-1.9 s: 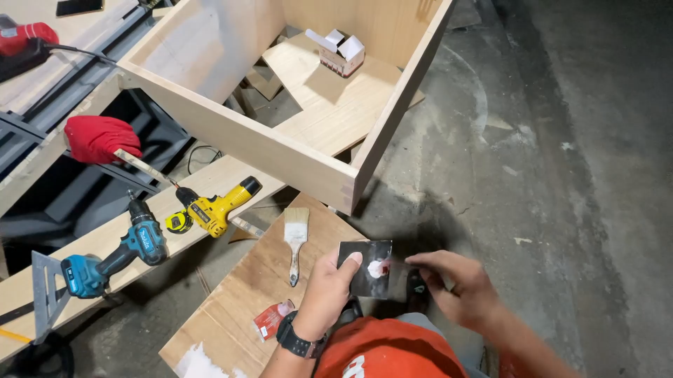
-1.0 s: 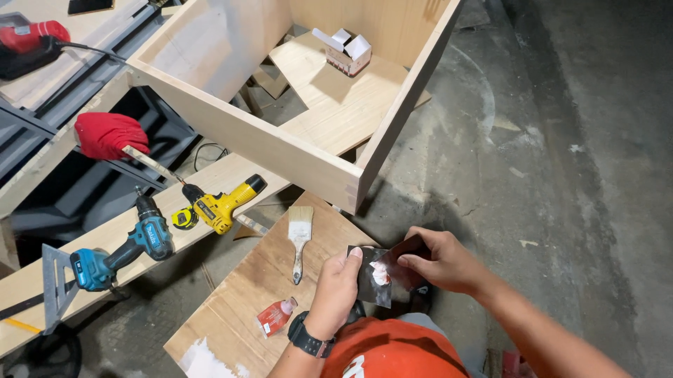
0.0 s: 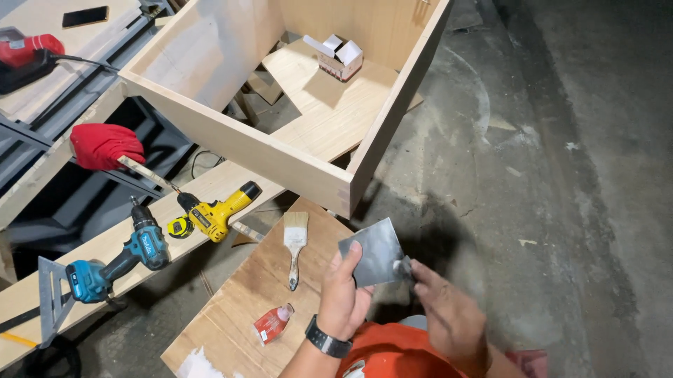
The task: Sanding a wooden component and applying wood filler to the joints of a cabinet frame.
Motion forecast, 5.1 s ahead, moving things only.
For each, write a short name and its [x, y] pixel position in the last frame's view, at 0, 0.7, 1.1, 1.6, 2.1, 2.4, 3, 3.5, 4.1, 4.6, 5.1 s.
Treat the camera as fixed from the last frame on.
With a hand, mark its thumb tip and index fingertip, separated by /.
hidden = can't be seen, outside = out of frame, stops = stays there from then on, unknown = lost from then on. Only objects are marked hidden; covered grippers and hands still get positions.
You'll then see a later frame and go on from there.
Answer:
square metal putty scraper blade: [372, 253] [382, 267] [379, 277] [372, 275] [375, 280] [376, 280] [371, 258] [385, 266] [370, 274] [363, 271] [358, 269]
rectangular metal putty scraper blade: [408, 270] [419, 275] [432, 263] [446, 249] [433, 250] [426, 259] [435, 271] [421, 289] [440, 249] [413, 268] [389, 278]
left hand: [357, 243]/[364, 237] [369, 254]/[377, 244] [361, 260]/[373, 252] [364, 257]/[378, 248] [370, 260]/[382, 255] [370, 259]/[381, 254] [356, 246]/[365, 239] [371, 255]/[377, 251] [363, 256]/[372, 253] [356, 255]/[367, 247] [348, 254]/[357, 244]
right hand: [418, 300]/[413, 286] [418, 288]/[413, 270] [432, 302]/[401, 272] [452, 246]/[455, 240] [436, 249]/[434, 241] [428, 257]/[429, 253] [439, 275]/[443, 268] [422, 297]/[418, 274] [447, 249]/[445, 240] [416, 262]/[418, 258] [424, 287]/[388, 276]

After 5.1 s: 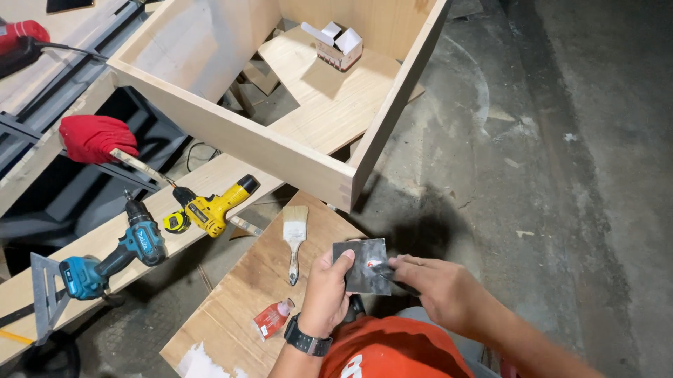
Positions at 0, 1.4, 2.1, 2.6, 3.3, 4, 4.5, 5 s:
square metal putty scraper blade: [362, 266] [371, 281] [373, 286] [372, 285] stops
rectangular metal putty scraper blade: [394, 275] [407, 269] [416, 276] [415, 274] [406, 278] [420, 276] [421, 274] [415, 270]
left hand: [352, 250]/[360, 240] [368, 262]/[374, 258] [370, 268]/[373, 264] [370, 267]/[376, 262] [371, 266]/[379, 263] [370, 266]/[375, 261] [366, 264]/[372, 261] [367, 260]/[371, 259]
right hand: [430, 284]/[393, 273] [418, 289]/[393, 286] [425, 293]/[399, 295] [427, 288]/[402, 290] [420, 288]/[395, 290] [438, 284]/[402, 287] [427, 295]/[406, 292] [421, 284]/[402, 282]

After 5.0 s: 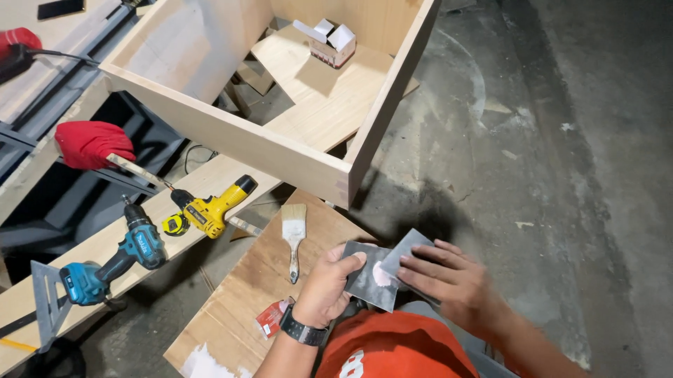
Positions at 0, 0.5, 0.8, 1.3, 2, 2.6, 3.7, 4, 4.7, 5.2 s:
square metal putty scraper blade: [369, 275] [369, 264] [371, 262] [375, 266] [355, 236] [384, 245] [363, 252] [366, 253] [370, 248] [373, 250]
rectangular metal putty scraper blade: [413, 261] [417, 261] [427, 259] [413, 248] [418, 259] [420, 260] [432, 229] [423, 229] [410, 262] [410, 243]
left hand: [366, 255]/[370, 253] [363, 248]/[374, 236] [366, 248]/[379, 236] [370, 241]/[385, 250] [340, 218]/[358, 220] [361, 228]/[374, 223] [348, 233]/[362, 238] [349, 231]/[362, 236] [356, 228]/[365, 246] [358, 230]/[373, 233]
right hand: [421, 276]/[401, 274] [432, 271]/[416, 261] [436, 258]/[431, 253] [418, 244]/[415, 243] [424, 260]/[413, 252] [431, 276]/[415, 264] [437, 225]/[434, 214] [430, 224]/[421, 214] [412, 253]/[410, 245] [426, 255]/[401, 237]

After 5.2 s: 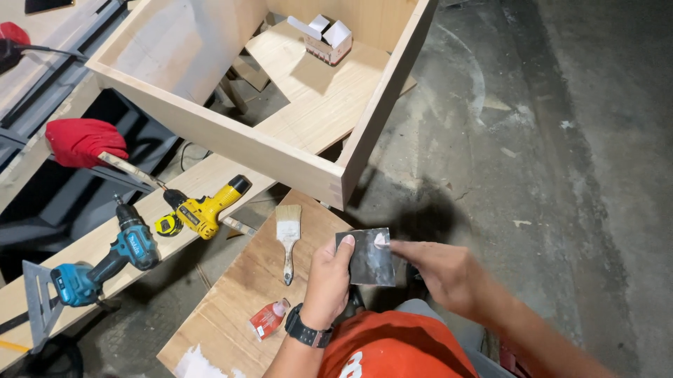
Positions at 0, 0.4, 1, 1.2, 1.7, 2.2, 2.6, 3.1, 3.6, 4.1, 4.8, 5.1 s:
square metal putty scraper blade: [365, 256] [364, 265] [356, 271] [357, 277] [356, 278] [356, 279] [357, 281] [359, 283] [366, 277] [368, 282] [355, 244] [369, 250]
rectangular metal putty scraper blade: [402, 251] [412, 250] [409, 265] [407, 262] [405, 269] [402, 267] [402, 276] [409, 273] [432, 266] [414, 255] [421, 257] [404, 270]
left hand: [349, 236]/[365, 238] [348, 243]/[362, 248] [344, 247]/[356, 249] [349, 251]/[363, 250] [347, 251]/[358, 254] [348, 252]/[361, 255] [348, 253]/[351, 266] [351, 256]/[344, 276] [359, 260]/[374, 257] [362, 260]/[372, 269] [337, 229]/[349, 232] [350, 236]/[360, 235]
right hand: [418, 263]/[393, 245] [422, 270]/[392, 264] [424, 278]/[394, 281] [430, 273]/[391, 275] [410, 286]/[388, 287] [407, 280]/[386, 282] [414, 291]/[386, 293] [414, 290]/[391, 290] [437, 263]/[434, 255] [420, 251]/[417, 255] [428, 266]/[416, 247] [397, 297]/[397, 280]

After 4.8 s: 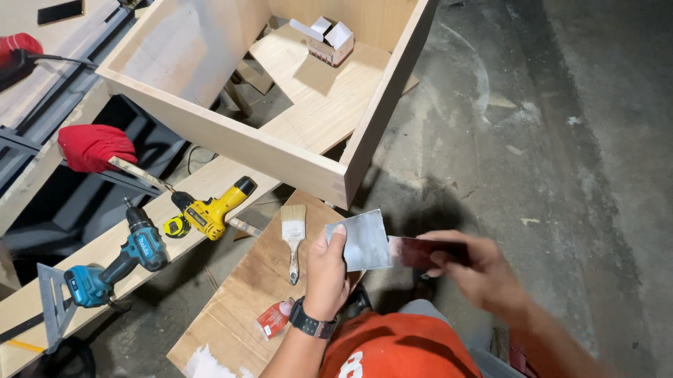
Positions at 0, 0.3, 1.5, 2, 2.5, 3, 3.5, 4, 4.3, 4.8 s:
square metal putty scraper blade: [360, 242] [374, 247] [369, 272] [368, 274] [368, 266] [370, 271] [374, 271] [375, 276] [369, 269] [368, 271]
rectangular metal putty scraper blade: [426, 253] [409, 266] [429, 244] [420, 264] [412, 266] [410, 268] [419, 274] [416, 270] [413, 274] [406, 273]
left hand: [342, 227]/[353, 229] [354, 233]/[365, 232] [357, 248]/[368, 257] [360, 249]/[372, 255] [356, 247]/[370, 255] [356, 250]/[370, 255] [361, 249]/[369, 258] [363, 253]/[375, 258] [357, 250]/[368, 255] [358, 251]/[365, 258]
right hand: [433, 262]/[420, 243] [402, 293]/[402, 275] [436, 240]/[430, 229] [423, 257]/[421, 249] [420, 265]/[420, 254] [424, 279]/[394, 277] [430, 288]/[402, 287] [434, 282]/[401, 279] [424, 287]/[399, 285] [418, 285]/[391, 284]

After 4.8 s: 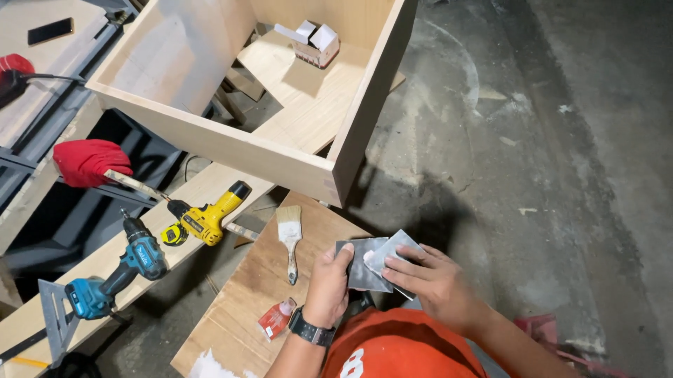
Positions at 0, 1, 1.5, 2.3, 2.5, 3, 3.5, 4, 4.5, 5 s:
square metal putty scraper blade: [363, 264] [367, 263] [375, 256] [380, 241] [381, 241] [380, 255] [373, 248] [373, 231] [388, 239] [398, 255]
rectangular metal putty scraper blade: [400, 261] [411, 257] [424, 245] [438, 239] [433, 244] [410, 229] [401, 253] [415, 247] [425, 241] [469, 225]
left hand: [352, 244]/[360, 251] [357, 242]/[365, 247] [363, 237]/[373, 243] [368, 227]/[380, 231] [371, 228]/[381, 237] [368, 233]/[374, 254] [360, 230]/[373, 241] [358, 221]/[363, 218] [375, 227]/[379, 223] [390, 234]/[398, 230]
right hand: [412, 273]/[385, 274] [427, 269]/[397, 272] [438, 258]/[408, 259] [437, 244]/[422, 235] [440, 238]/[432, 236] [408, 225]/[411, 231] [400, 249]/[400, 249] [432, 272]/[421, 262] [434, 262]/[420, 241] [475, 221]/[469, 207]

